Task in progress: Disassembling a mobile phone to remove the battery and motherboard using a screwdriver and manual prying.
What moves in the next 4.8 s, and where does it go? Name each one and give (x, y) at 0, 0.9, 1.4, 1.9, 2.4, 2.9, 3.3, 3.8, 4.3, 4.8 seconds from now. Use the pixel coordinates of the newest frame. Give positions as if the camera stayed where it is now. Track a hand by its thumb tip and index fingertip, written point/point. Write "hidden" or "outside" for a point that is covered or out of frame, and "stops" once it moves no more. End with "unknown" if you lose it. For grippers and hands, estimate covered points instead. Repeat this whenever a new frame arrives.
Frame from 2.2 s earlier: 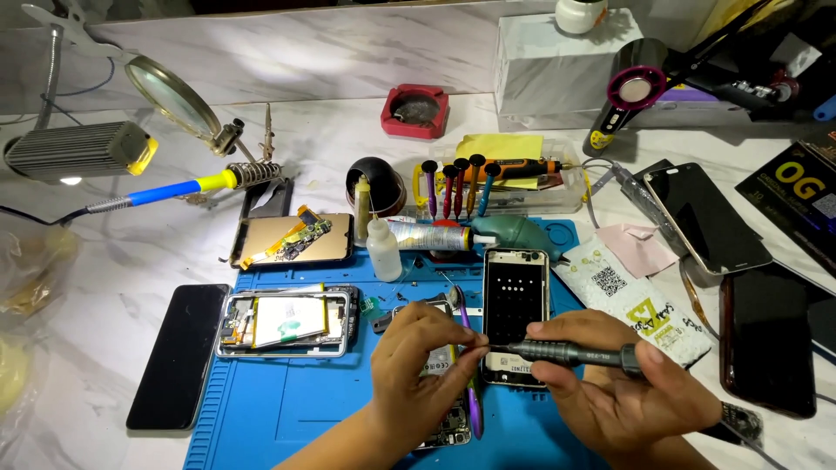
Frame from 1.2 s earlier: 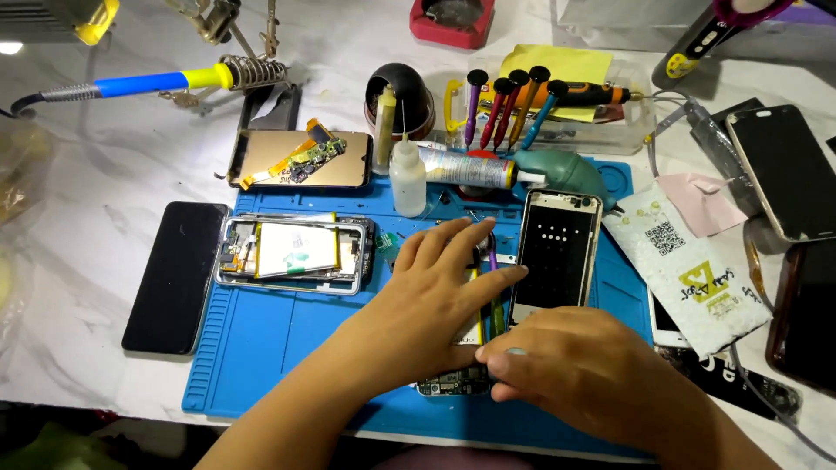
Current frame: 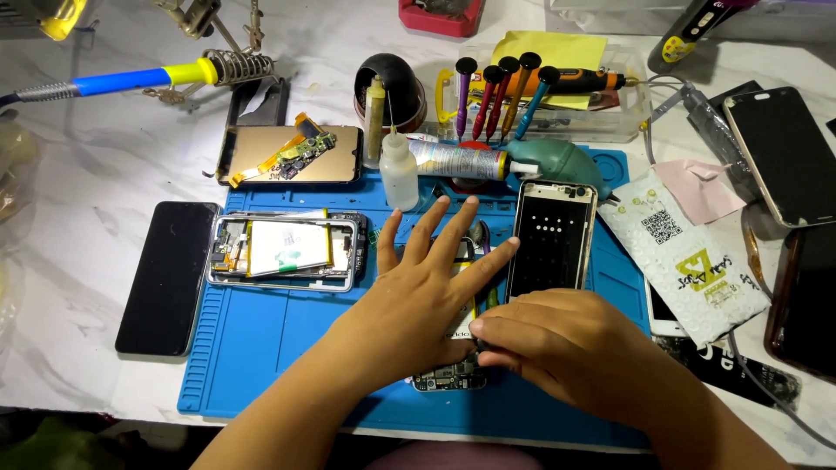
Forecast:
grey precision screwdriver: (482, 345) (479, 341) (484, 334) hidden hidden hidden hidden (528, 336) (704, 280) (804, 270)
left hand: (480, 354)/(513, 248) (474, 347)/(512, 248) (467, 334)/(510, 251) (475, 344)/(511, 248) (475, 338)/(507, 249) (466, 348)/(508, 248) (464, 348)/(509, 246) (462, 347)/(512, 251) (586, 336)/(586, 356) (612, 332)/(637, 336)
right hand: (483, 358)/(482, 337) (478, 356)/(478, 332) (487, 370)/(472, 341) (469, 380)/(486, 348) (493, 369)/(489, 371) (471, 377)/(500, 356) (478, 378)/(500, 354) (498, 353)/(500, 327) (649, 285)/(786, 277) (725, 268)/outside

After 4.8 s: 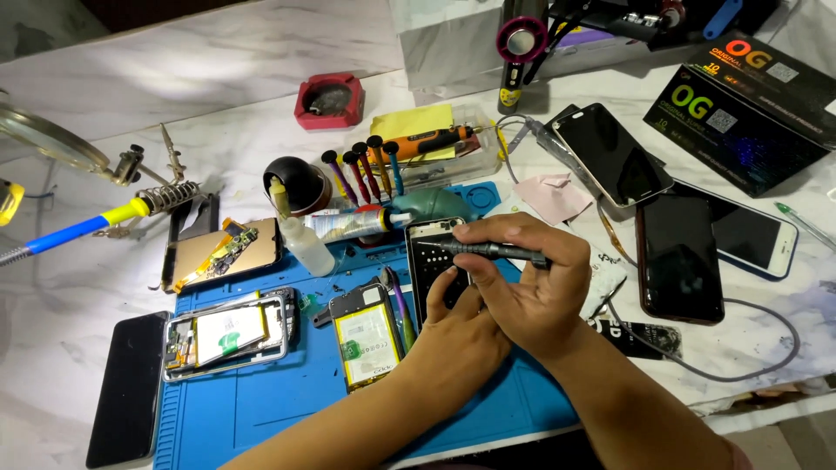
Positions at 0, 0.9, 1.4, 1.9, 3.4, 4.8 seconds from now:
grey precision screwdriver: (489, 249) (413, 344) (384, 353) (375, 344) (380, 347) (338, 386)
left hand: (491, 329)/(511, 327) (371, 312)/(373, 323) (358, 312)/(363, 315) (361, 312)/(364, 314) (354, 312)/(364, 307) (321, 298)/(322, 293)
right hand: (460, 260)/(514, 238) (397, 353)/(425, 341) (374, 366)/(376, 334) (373, 349)/(405, 322) (380, 350)/(389, 324) (349, 415)/(326, 369)

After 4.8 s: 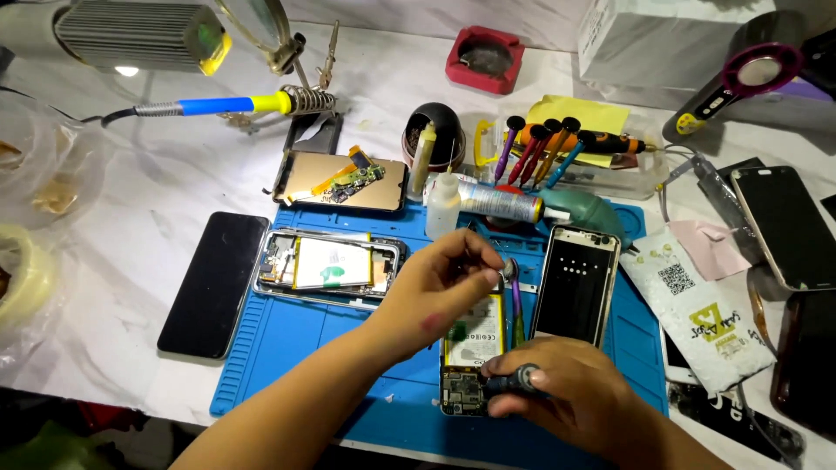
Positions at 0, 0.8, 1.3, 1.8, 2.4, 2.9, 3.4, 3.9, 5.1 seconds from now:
grey precision screwdriver: (509, 383) (502, 369) (493, 368) (502, 384) (494, 398) (489, 355) (529, 314) (546, 312) (543, 316)
left hand: (499, 278)/(498, 271) (491, 329)/(519, 275) (490, 321)/(514, 274) (491, 320)/(512, 273) (491, 316)/(511, 273) (490, 320)/(510, 278) (483, 324)/(488, 317) (476, 377)/(482, 354) (481, 377)/(479, 357)
right hand: (495, 412)/(526, 366) (493, 396)/(513, 355) (500, 388)/(499, 367) (486, 400)/(501, 380) (499, 406)/(492, 398) (489, 385)/(505, 349) (530, 327)/(556, 282) (547, 326)/(582, 277) (542, 330)/(573, 285)

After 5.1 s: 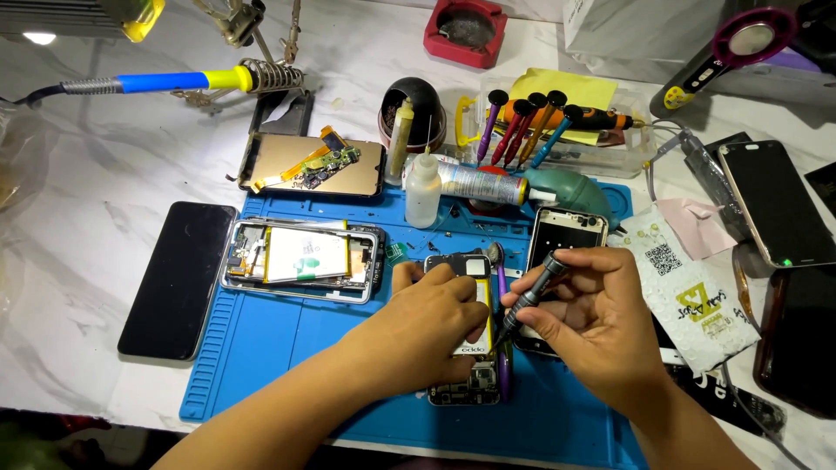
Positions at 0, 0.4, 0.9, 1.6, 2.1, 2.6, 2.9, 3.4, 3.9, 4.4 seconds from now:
grey precision screwdriver: (528, 300) (529, 299) (531, 300) (537, 299) (508, 310) (537, 297) (543, 294) (546, 301) (535, 305) (496, 336)
left hand: (465, 364)/(462, 343) (470, 367)/(462, 348) (486, 377)/(463, 343) (477, 346)/(462, 346) (463, 349)/(466, 342) (485, 345)/(486, 340) (491, 345)/(484, 345) (494, 348)/(489, 345) (472, 340)/(475, 322) (454, 356)/(452, 322)
right hand: (526, 316)/(559, 267) (527, 319)/(564, 266) (530, 317)/(565, 266) (534, 317)/(571, 267) (503, 334)/(530, 285) (531, 318)/(577, 267) (538, 312)/(585, 267) (534, 325)/(595, 276) (526, 329)/(575, 275) (484, 368)/(506, 321)

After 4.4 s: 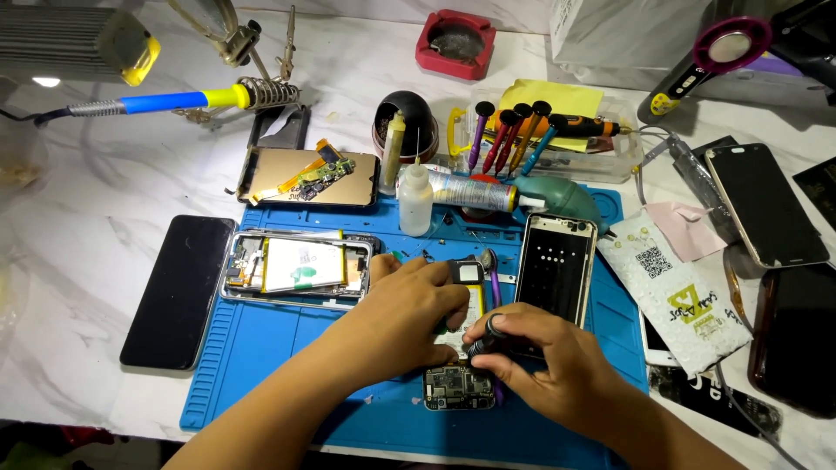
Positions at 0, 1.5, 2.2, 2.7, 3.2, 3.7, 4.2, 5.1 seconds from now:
grey precision screwdriver: (487, 339) (481, 369) (483, 380) (480, 371) (476, 375) (477, 383) (528, 338) (599, 274)
left hand: (451, 361)/(447, 327) (458, 347)/(446, 325) (453, 352)/(447, 325) (455, 342)/(447, 325) (462, 335)/(446, 325) (460, 345)/(446, 325) (448, 339)/(447, 322) (445, 303)/(448, 262)
right hand: (477, 371)/(496, 324) (476, 400)/(484, 368) (462, 389)/(486, 381) (479, 382)/(480, 371) (487, 389)/(476, 377) (459, 387)/(484, 379) (480, 384)/(468, 376) (594, 283)/(603, 255)

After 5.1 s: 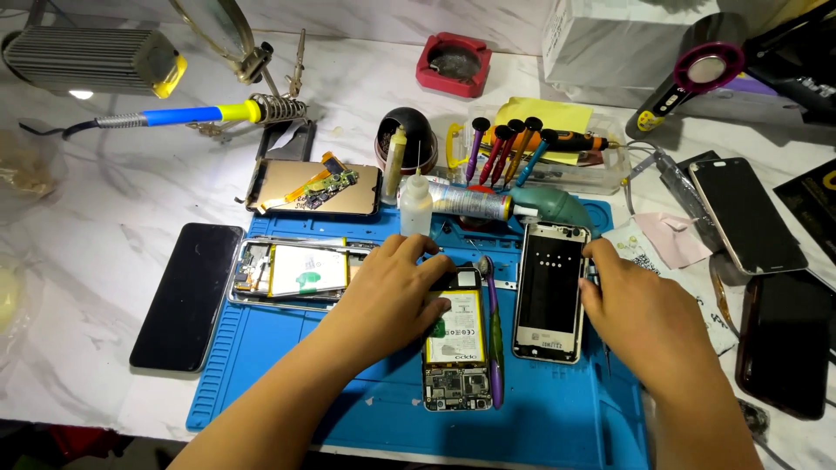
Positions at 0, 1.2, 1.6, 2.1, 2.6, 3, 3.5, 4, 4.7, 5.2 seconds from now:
grey precision screwdriver: (588, 272) (621, 335) stops
opened Oppo phone with exposed battery: (455, 337) (455, 337) (457, 340) (531, 295) (533, 279) (435, 304) (405, 247) (417, 240) (433, 242) (438, 245)
phone back cover with black lining: (550, 292) (550, 292) (550, 292) (550, 292) (550, 292) (550, 292) (580, 284) (727, 222) (687, 178) (594, 208)
left hand: (445, 304)/(448, 266) (448, 304)/(449, 263) (451, 302)/(460, 255) (440, 253)/(443, 212) (506, 365)/(511, 270) (469, 354)/(446, 242) (379, 254)/(438, 193) (372, 223)/(448, 192) (399, 231)/(457, 193) (402, 232)/(460, 197)
right hand: (586, 286)/(594, 259) (581, 272)/(590, 249) (537, 284)/(545, 263) (566, 291)/(573, 254) (568, 316)/(558, 264) (559, 314)/(542, 283) (620, 232)/(619, 220) (810, 210)/outside (734, 212)/(781, 183) (641, 233)/(658, 198)

